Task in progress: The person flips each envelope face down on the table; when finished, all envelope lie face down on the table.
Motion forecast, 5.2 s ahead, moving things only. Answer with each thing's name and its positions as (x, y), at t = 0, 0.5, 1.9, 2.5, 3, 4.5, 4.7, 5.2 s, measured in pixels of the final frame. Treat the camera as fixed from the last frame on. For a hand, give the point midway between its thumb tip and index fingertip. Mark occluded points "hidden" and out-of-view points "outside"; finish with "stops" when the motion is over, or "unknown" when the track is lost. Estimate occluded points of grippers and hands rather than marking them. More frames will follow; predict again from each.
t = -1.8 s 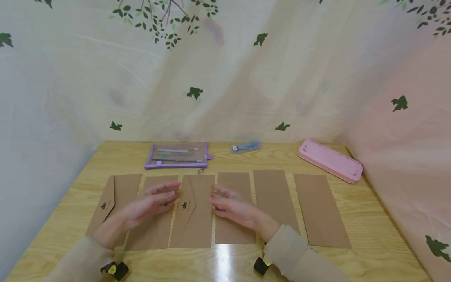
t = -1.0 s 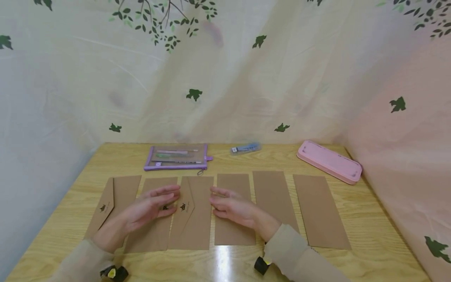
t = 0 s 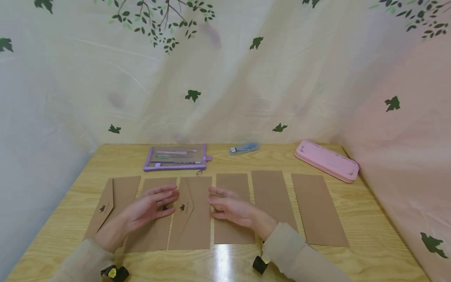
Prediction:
left hand: (175, 190) (174, 189) (182, 185) (190, 190) (190, 192) (173, 189) (172, 189) (161, 183)
right hand: (209, 195) (210, 191) (199, 188) (192, 189) (194, 190) (211, 191) (211, 191) (208, 185)

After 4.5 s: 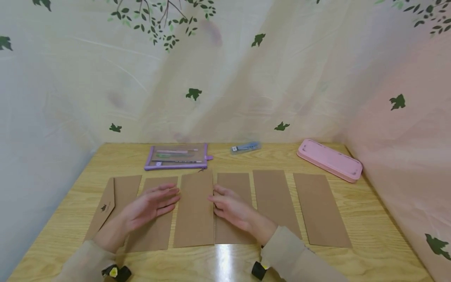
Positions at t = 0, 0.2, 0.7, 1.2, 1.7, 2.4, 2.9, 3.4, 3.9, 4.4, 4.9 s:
left hand: (173, 188) (173, 189) (162, 183) (141, 174) (137, 182) (137, 186) stops
right hand: (212, 191) (212, 191) (209, 184) (191, 172) (177, 188) (169, 195) stops

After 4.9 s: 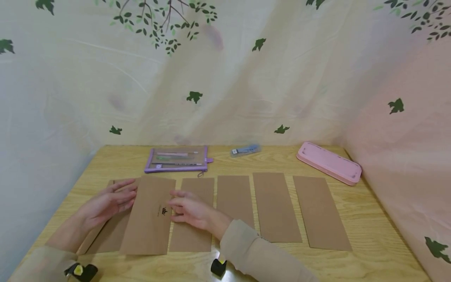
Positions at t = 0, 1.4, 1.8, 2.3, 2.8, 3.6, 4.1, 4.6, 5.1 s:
brown paper envelope: (150, 215) (153, 210) (154, 210) (157, 211) (160, 213) (157, 214) stops
left hand: (134, 187) (150, 188) (152, 192) (152, 195) (147, 195) (136, 194) (134, 195) (133, 198) (100, 197)
right hand: (169, 197) (162, 192) (154, 193) (162, 194) (170, 190) (176, 193) (173, 195) (170, 197) (150, 196)

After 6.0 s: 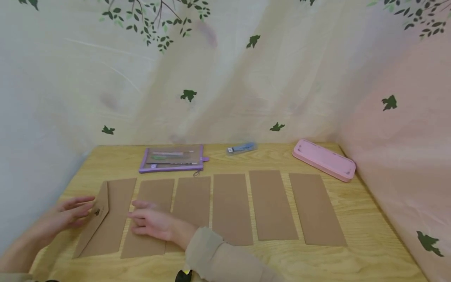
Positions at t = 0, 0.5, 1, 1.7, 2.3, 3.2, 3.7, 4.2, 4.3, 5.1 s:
right hand: (130, 208) (133, 207) (125, 210) (125, 209) (125, 207) (124, 207) (123, 207) (119, 206) (116, 207) (107, 205)

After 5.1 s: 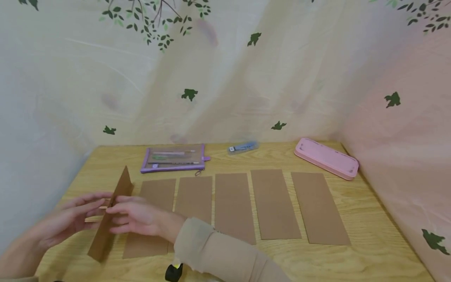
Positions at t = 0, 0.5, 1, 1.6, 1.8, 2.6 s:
left hand: (107, 200) (110, 202) (108, 202) (95, 202) (94, 202) unknown
right hand: (109, 205) (115, 203) (119, 204) (125, 205) (125, 207) unknown

